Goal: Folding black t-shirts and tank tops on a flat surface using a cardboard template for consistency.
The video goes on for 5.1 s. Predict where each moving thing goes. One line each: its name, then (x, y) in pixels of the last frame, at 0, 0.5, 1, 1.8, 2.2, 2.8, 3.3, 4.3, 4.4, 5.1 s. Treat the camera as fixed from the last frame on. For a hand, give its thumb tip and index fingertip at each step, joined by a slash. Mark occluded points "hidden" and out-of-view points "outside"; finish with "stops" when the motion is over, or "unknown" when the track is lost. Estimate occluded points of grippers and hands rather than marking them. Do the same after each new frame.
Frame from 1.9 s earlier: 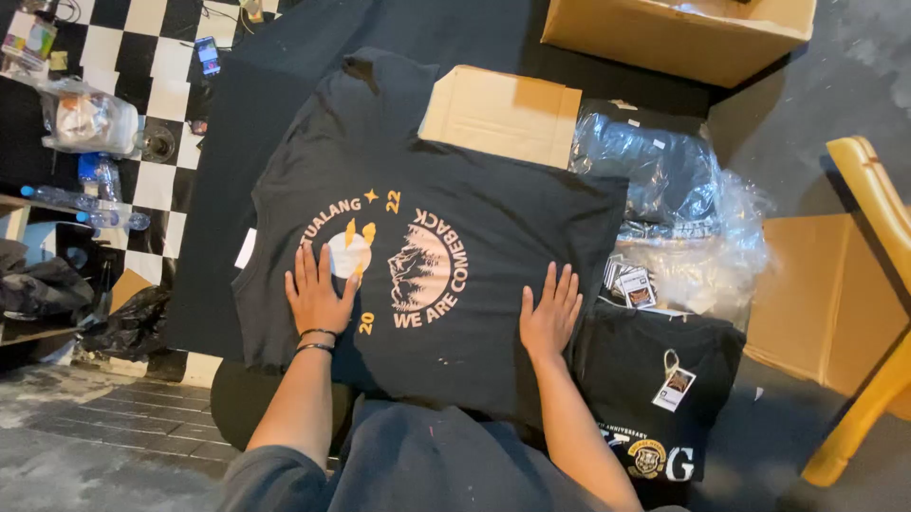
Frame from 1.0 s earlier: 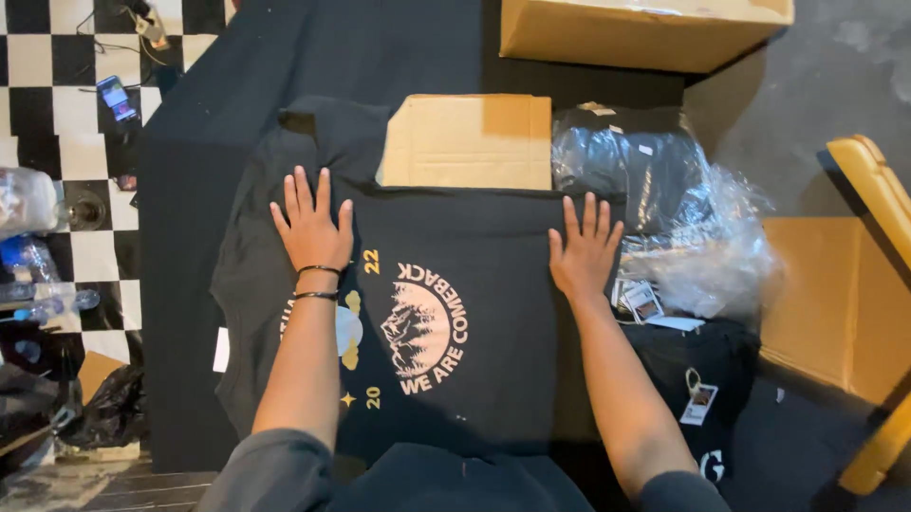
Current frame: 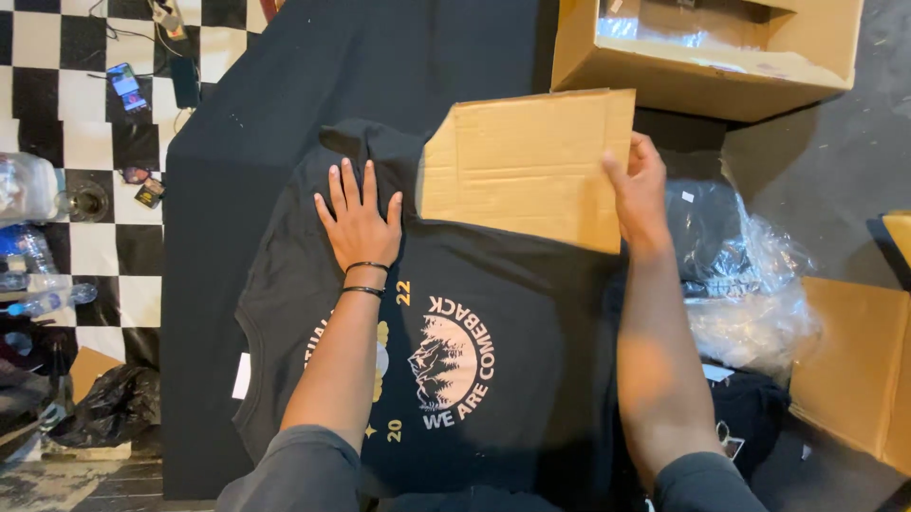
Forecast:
black printed t-shirt: (434, 334) (434, 334) (434, 334) (419, 286) (414, 281) (445, 291) stops
cardboard folding template: (524, 168) (626, 218) (504, 358) (509, 358) (509, 358) (509, 358) (513, 340) (413, 345) (405, 346) (402, 349)
left hand: (399, 193)/(371, 163) (397, 200)/(368, 168) (398, 187)/(378, 157) (347, 131)/(334, 122) (319, 111)/(285, 88) (452, 249)/(434, 208) (433, 398)/(396, 370) (327, 423)/(285, 395) (320, 426)/(278, 399) (320, 432)/(278, 401)
right hand: (601, 156)/(612, 137) (720, 271)/(748, 255) (524, 294)/(541, 256) (422, 133)/(422, 122) (429, 125)/(437, 104) (575, 269)/(594, 235) (560, 373)/(606, 347) (451, 459)/(464, 412) (446, 466)/(458, 415) (448, 472)/(472, 418)

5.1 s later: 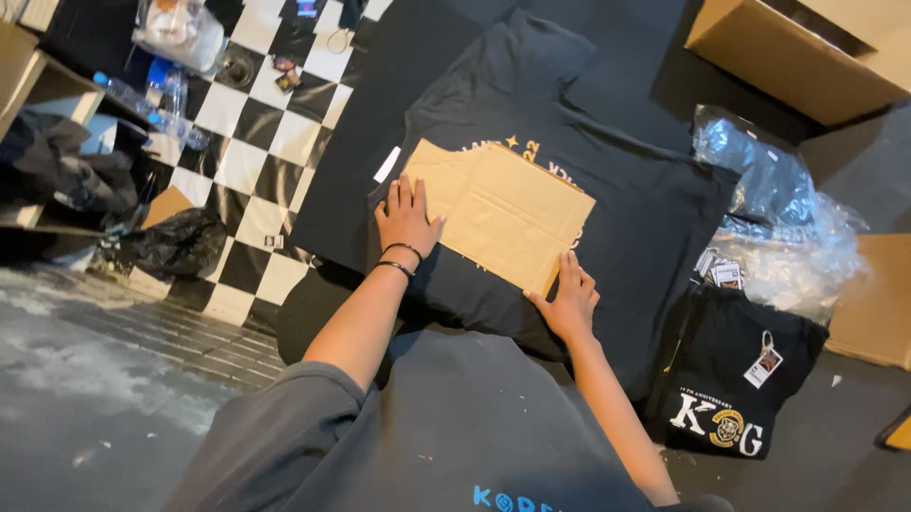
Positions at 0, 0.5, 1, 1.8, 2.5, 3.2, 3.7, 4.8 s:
left hand: (443, 219)/(420, 183) (443, 226)/(423, 184) (446, 225)/(423, 183) (446, 225)/(424, 181) (450, 224)/(431, 178) (444, 230)/(428, 183) (461, 251)/(430, 181) (461, 243)/(430, 181)
right hand: (528, 295)/(562, 255) (533, 291)/(566, 252) (541, 284)/(563, 254) (540, 248)/(566, 215) (521, 207)/(539, 169) (524, 214)/(539, 173) (521, 210)/(542, 170) (520, 207)/(544, 164)

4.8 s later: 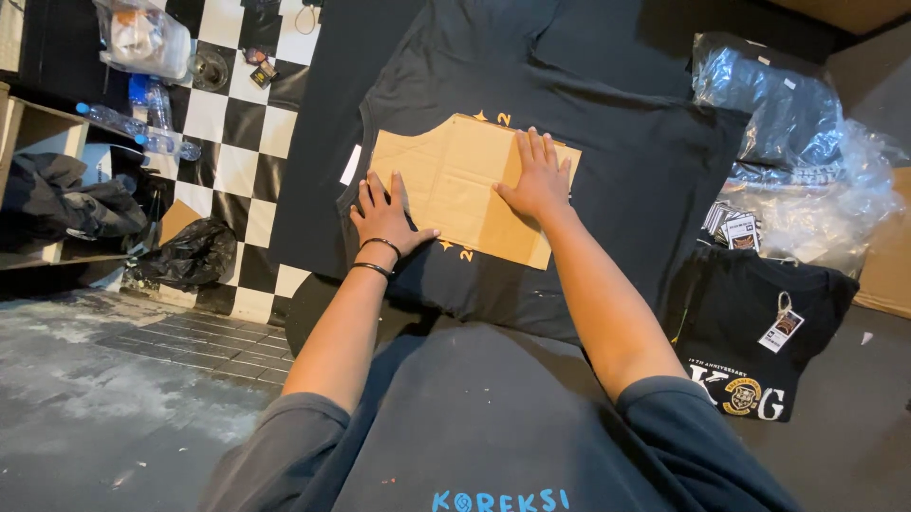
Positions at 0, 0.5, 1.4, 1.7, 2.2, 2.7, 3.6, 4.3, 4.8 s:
black printed t-shirt: (598, 178) (598, 178) (598, 178) (598, 178) (598, 178) (598, 178) (578, 226) (586, 231) (589, 192)
left hand: (437, 236)/(395, 175) (436, 236)/(394, 174) (434, 234)/(394, 177) (433, 232)/(395, 176) (432, 232)/(396, 177) (371, 268)/(318, 257) (372, 313)/(371, 309) (369, 314)/(367, 302) (352, 132)/(352, 121)
right hand: (497, 187)/(518, 135) (496, 187)/(518, 135) (497, 188)/(519, 136) (496, 191)/(518, 141) (519, 276)/(536, 238) (592, 344)/(617, 348) (618, 355)/(616, 349) (610, 354)/(607, 369) (669, 243)/(659, 243)

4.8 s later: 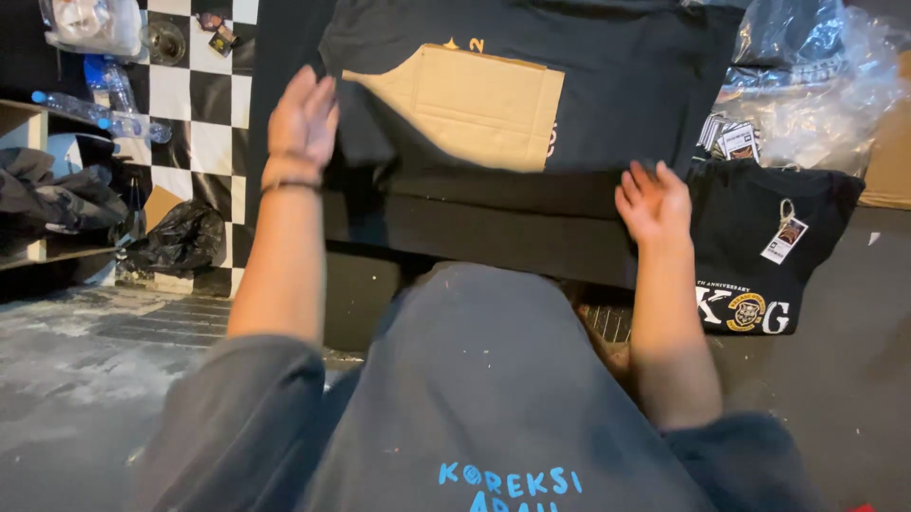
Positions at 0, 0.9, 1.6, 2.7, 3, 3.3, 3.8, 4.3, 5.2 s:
black printed t-shirt: (569, 114) (494, 129) (414, 104) (473, 47) (478, 63) (489, 49) (582, 84) (577, 90) (573, 97)
left hand: (309, 77)/(310, 68) (336, 167)/(316, 144) (329, 166)/(315, 146) (333, 112)/(331, 113) (335, 102)/(331, 103) (342, 97)/(332, 95) (531, 142)/(531, 119) (552, 139)/(550, 128) (618, 210)/(619, 205)
right hand: (659, 164)/(649, 166) (373, 149)/(393, 123) (434, 73)/(441, 29) (468, 14)/outside (474, 26)/(478, 8) (540, 100)/(548, 77) (645, 205)/(675, 185) (691, 138)/(687, 135) (631, 214)/(633, 215)

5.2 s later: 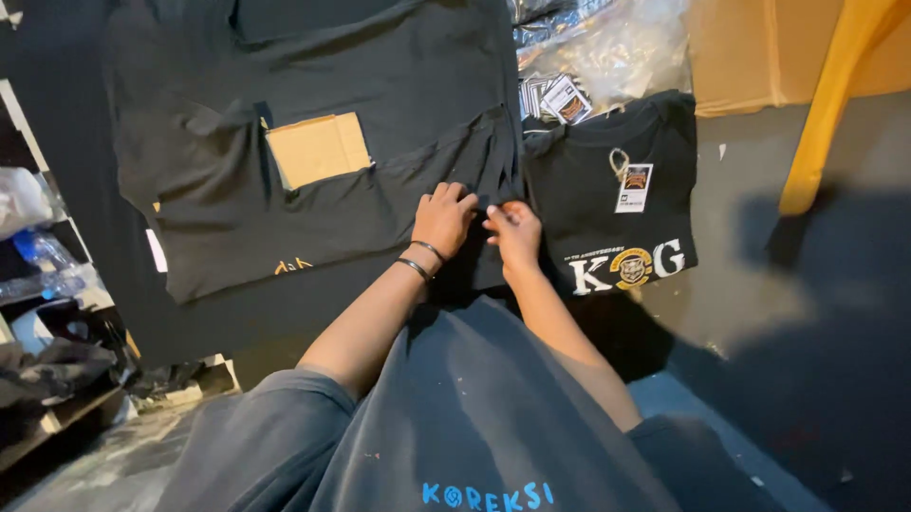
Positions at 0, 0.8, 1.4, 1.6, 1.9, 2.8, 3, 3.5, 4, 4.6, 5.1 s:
black printed t-shirt: (377, 128) (384, 124) (385, 130) (376, 135) (376, 125) (373, 130) (377, 154) stops
left hand: (472, 216)/(470, 210) (468, 217)/(467, 210) (471, 144)/(469, 129) (486, 128)/(484, 102) (490, 112)/(487, 106) (500, 106)/(498, 89) (447, 144)/(446, 113) (265, 236)/(232, 212) (232, 212)/(190, 193) (253, 259)/(202, 244) (257, 257)/(213, 240)
right hand: (491, 209)/(498, 206) (532, 175)/(527, 189) (500, 208)/(520, 178) (503, 188)/(513, 166) (507, 201)/(515, 194) (497, 217)/(525, 188) (481, 224)/(494, 194) (478, 234)/(487, 196) (449, 195)/(469, 155) (425, 207)/(425, 165) (453, 193)/(464, 150)

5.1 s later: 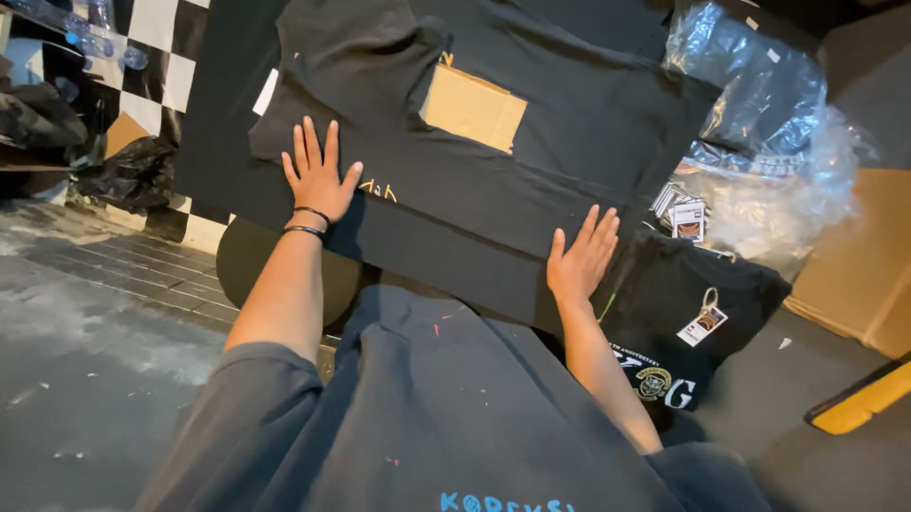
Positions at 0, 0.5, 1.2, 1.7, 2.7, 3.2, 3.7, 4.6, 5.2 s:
black printed t-shirt: (477, 156) (477, 156) (477, 156) (504, 105) (494, 136) stops
left hand: (359, 166)/(334, 125) (356, 169)/(330, 127) (341, 60)/(330, 37) outside (268, 130)/(247, 102) (259, 138)/(246, 135) (243, 138)/(214, 108) (362, 75)/(337, 25) (400, 39)/outside
right hand: (559, 233)/(597, 208) (554, 235)/(590, 210) (420, 114)/(440, 86) (431, 55)/(441, 58) (312, 78)/(302, 37) (322, 114)/(309, 62) (358, 194)/(353, 155) (414, 79)/(439, 44) (432, 75)/(443, 52)

